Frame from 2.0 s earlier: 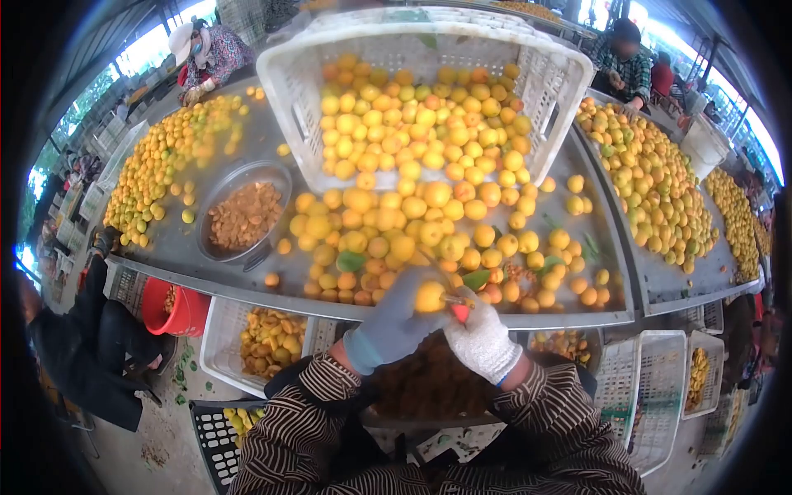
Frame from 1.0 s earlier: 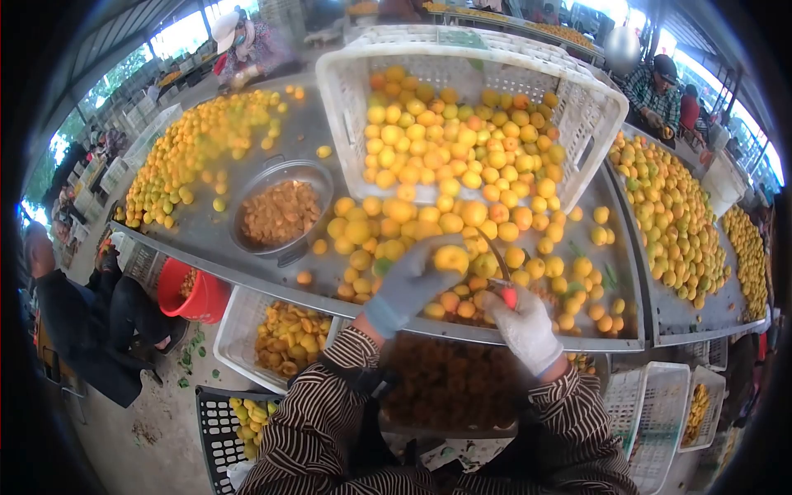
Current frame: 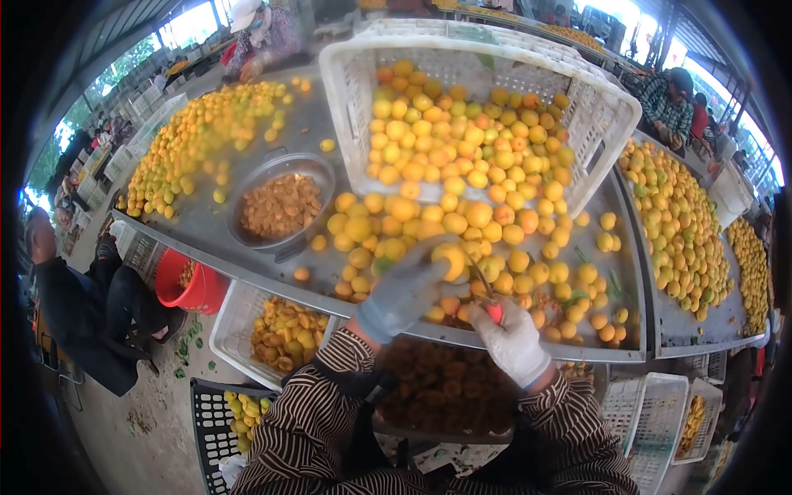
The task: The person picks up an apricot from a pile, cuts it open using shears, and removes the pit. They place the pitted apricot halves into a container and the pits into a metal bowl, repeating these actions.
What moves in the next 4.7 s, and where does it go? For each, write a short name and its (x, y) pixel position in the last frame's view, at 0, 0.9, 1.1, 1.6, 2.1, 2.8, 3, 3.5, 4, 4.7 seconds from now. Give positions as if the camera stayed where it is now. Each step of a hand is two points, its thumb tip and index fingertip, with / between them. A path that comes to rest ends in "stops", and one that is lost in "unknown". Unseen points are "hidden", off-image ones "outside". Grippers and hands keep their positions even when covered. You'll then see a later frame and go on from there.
red-handled curved cutting tool: (490, 299) (478, 302) (475, 305) (472, 306) (477, 305) (473, 306) (474, 306) (494, 292) (495, 293) (529, 259)
yellow apricot: (448, 261) (449, 265) (448, 267) (450, 272) (447, 269) (458, 279) (459, 280) (467, 297) (467, 292) (483, 280)
left hand: (439, 255)/(456, 242) (437, 257)/(459, 249) (430, 252)/(463, 250) (429, 242)/(475, 252) (462, 276)/(455, 255) (453, 264)/(471, 269) (467, 281)/(471, 261) (459, 279)/(475, 290) (465, 290)/(464, 265) (477, 284)/(468, 242)
right hand: (474, 311)/(477, 307) (464, 313)/(476, 311) (463, 316)/(476, 314) (462, 319)/(468, 314) (460, 318)/(468, 320) (459, 316)/(468, 317) (461, 318)/(468, 311) (471, 312)/(475, 276) (462, 308)/(470, 278) (527, 269)/(489, 284)

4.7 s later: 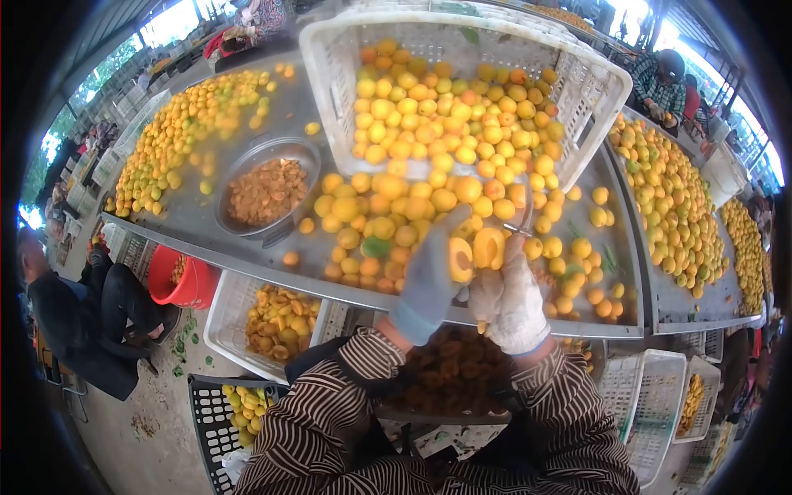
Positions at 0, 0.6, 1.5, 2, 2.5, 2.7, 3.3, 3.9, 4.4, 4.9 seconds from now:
red-handled curved cutting tool: (521, 230) (449, 274) (601, 256) (576, 262) (567, 260) (563, 262) (511, 268) (487, 298) (450, 318) (448, 328)
yellow apricot: (474, 254) (438, 277) (485, 310) (479, 319) (475, 327) (473, 329) (463, 300) (324, 304) hidden hidden
left hand: (469, 258)/(457, 215) (440, 250)/(459, 244) (483, 267)/(504, 309) (485, 295)/(482, 288) (497, 315)/(480, 288) (490, 295)/(487, 294) (460, 260)/(478, 275) (326, 268)/(342, 267) (404, 315)/(411, 306) (297, 191)/(285, 180)
right hand: (519, 240)/(480, 257) (431, 300)/(462, 258) (575, 234)/(556, 271) (538, 243)/(532, 268) (509, 264)/(507, 259) (519, 250)/(515, 275) (486, 272)/(487, 260) (460, 305)/(473, 292) (429, 334)/(447, 306) (455, 337)/(452, 302)

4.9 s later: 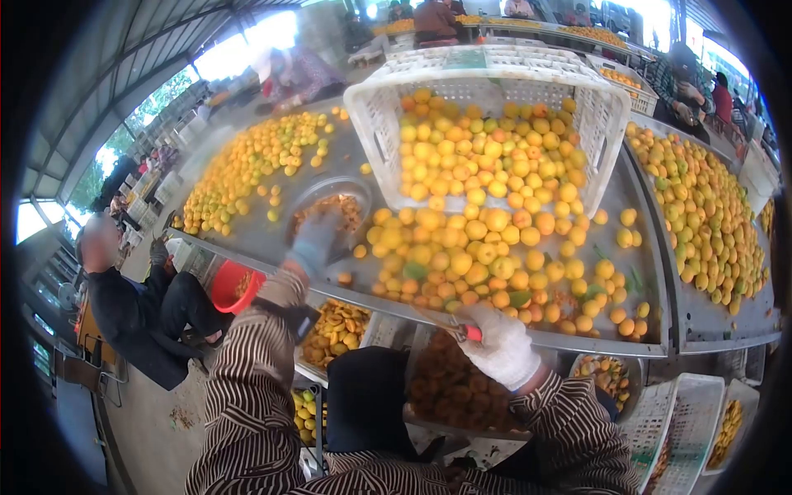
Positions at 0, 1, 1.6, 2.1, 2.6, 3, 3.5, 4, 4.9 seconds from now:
red-handled curved cutting tool: (458, 330) (483, 304) (506, 291) (482, 298) (486, 296) (478, 287) (487, 298) (475, 306) (473, 305)
yellow apricot: (390, 238) (421, 232) (473, 294) (458, 294) (461, 293) (459, 288) (444, 265) (439, 262) (448, 269)
left hand: (349, 222)/(340, 213) (431, 251)/(425, 222) (486, 316)/(487, 278) (476, 316)/(475, 278) (476, 312)/(469, 278) (475, 309)/(475, 279) (435, 260)/(461, 253) (420, 254)/(456, 248) (437, 246)/(469, 257)
right hand: (464, 339)/(462, 309) (477, 315)/(486, 302) (497, 311)/(500, 313) (480, 310)/(485, 302) (479, 309)/(486, 293) (465, 315)/(458, 320) (476, 312)/(485, 305) (465, 318)/(474, 308) (465, 317)/(475, 307)

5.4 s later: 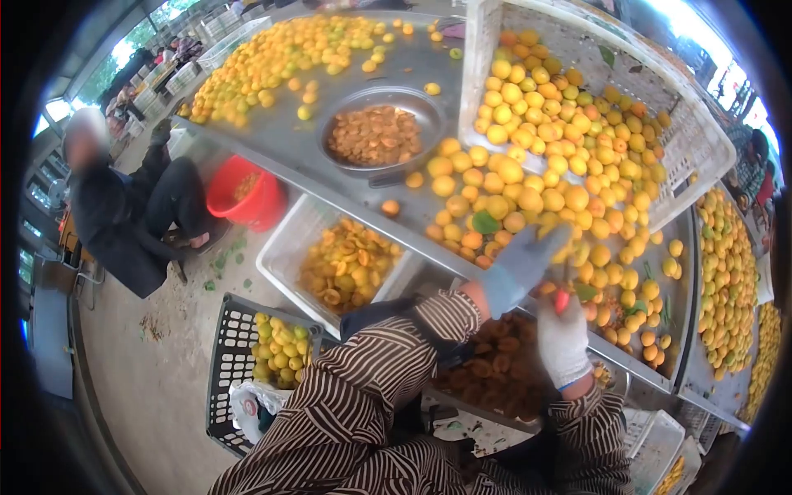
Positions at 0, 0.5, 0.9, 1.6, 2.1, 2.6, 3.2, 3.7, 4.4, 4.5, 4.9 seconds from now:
red-handled curved cutting tool: (563, 288) (564, 284) (557, 283) (561, 288) (603, 279) (579, 282) (597, 274) (630, 254) (628, 255) (628, 255) (579, 270)
yellow apricot: (561, 246) (550, 238) (553, 246) (555, 247) (574, 276) (563, 275) (575, 266) (583, 257) (581, 258) (582, 261) (555, 273)
left hand: (565, 235)/(559, 235) (557, 243)/(549, 227) (559, 236)/(566, 234) (542, 210)/(576, 237) (575, 238)/(586, 255) (568, 255)/(555, 248) (573, 270)/(573, 238) (574, 242)/(575, 234) (562, 257)/(569, 245) (564, 257)/(571, 248) (557, 254)/(566, 255)
right hand: (542, 298)/(545, 292) (551, 299)/(558, 295) (547, 297)/(559, 293) (549, 302)/(561, 294) (575, 299)/(582, 250) (558, 293)/(569, 259) (566, 281)/(575, 255) (625, 256)/(605, 268) (625, 262)/(600, 277) (626, 259)/(600, 274) (560, 279)/(568, 260)

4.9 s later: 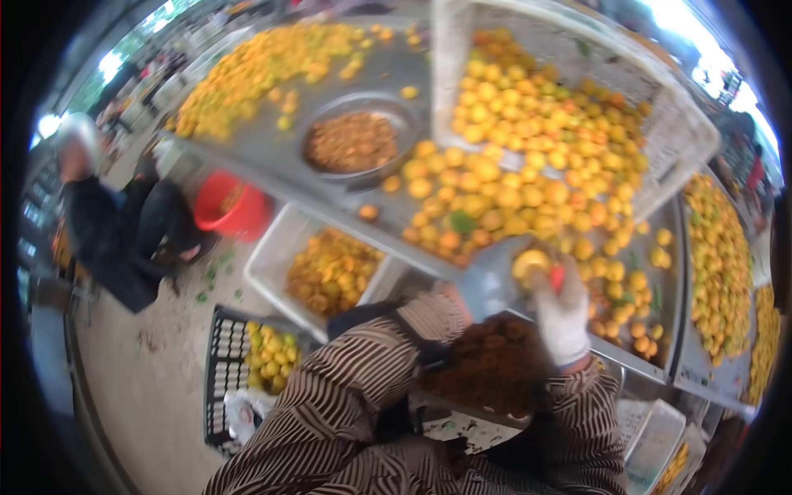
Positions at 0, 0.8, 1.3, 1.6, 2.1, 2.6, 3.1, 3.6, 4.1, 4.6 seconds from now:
red-handled curved cutting tool: (556, 265) (663, 277) (653, 275) (646, 278) (637, 285) (583, 267) (599, 282) (542, 293) (515, 304) (551, 301)
yellow apricot: (532, 269) (555, 315) (550, 322) (547, 323) (534, 327) (541, 294) (464, 285) hidden hidden hidden
left hand: (533, 250)/(543, 251) (564, 277)/(568, 298) (562, 291)/(556, 284) (560, 285)/(560, 309) (551, 297)/(555, 316) (550, 258)/(561, 279) (476, 255)/(482, 259) (379, 236)/(381, 233) (520, 303)/(519, 292) (460, 162)/(444, 134)
right hand: (536, 274)/(545, 255) (651, 255)/(630, 281) (634, 259)/(620, 279) (610, 267)/(600, 274) (608, 274)/(595, 285) (566, 273)/(565, 261) (573, 283)/(577, 275) (537, 301)/(547, 286) (511, 317)/(522, 283) (538, 302)/(544, 287)

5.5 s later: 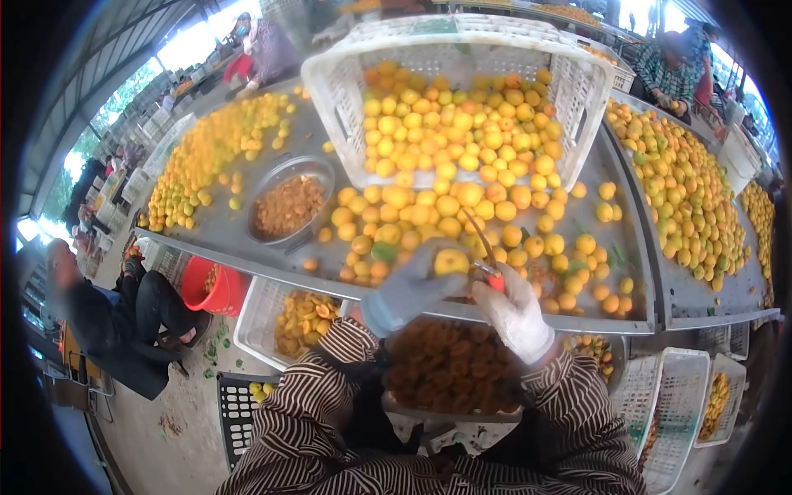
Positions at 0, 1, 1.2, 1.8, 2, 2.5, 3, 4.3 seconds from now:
red-handled curved cutting tool: (490, 269) (488, 263) (480, 258) (493, 257) (483, 265) (468, 278) (487, 257) (459, 276)
yellow apricot: (452, 264) (443, 273) (453, 281) (445, 264) (442, 262) (444, 269) (444, 268) (436, 276)
left hand: (461, 276)/(462, 254) (457, 297)/(456, 262) (464, 305)/(467, 270) (453, 285)/(456, 250) (450, 280)/(453, 245) (456, 289)/(456, 251) (457, 291)/(458, 254) (451, 297)/(455, 265)
right hand: (479, 286)/(478, 280) (464, 278)/(475, 273) (462, 274)/(474, 275) (478, 269)/(485, 258) (463, 278)/(466, 268) (459, 290)/(469, 277) (475, 264)/(487, 258) (438, 310)/(438, 319)

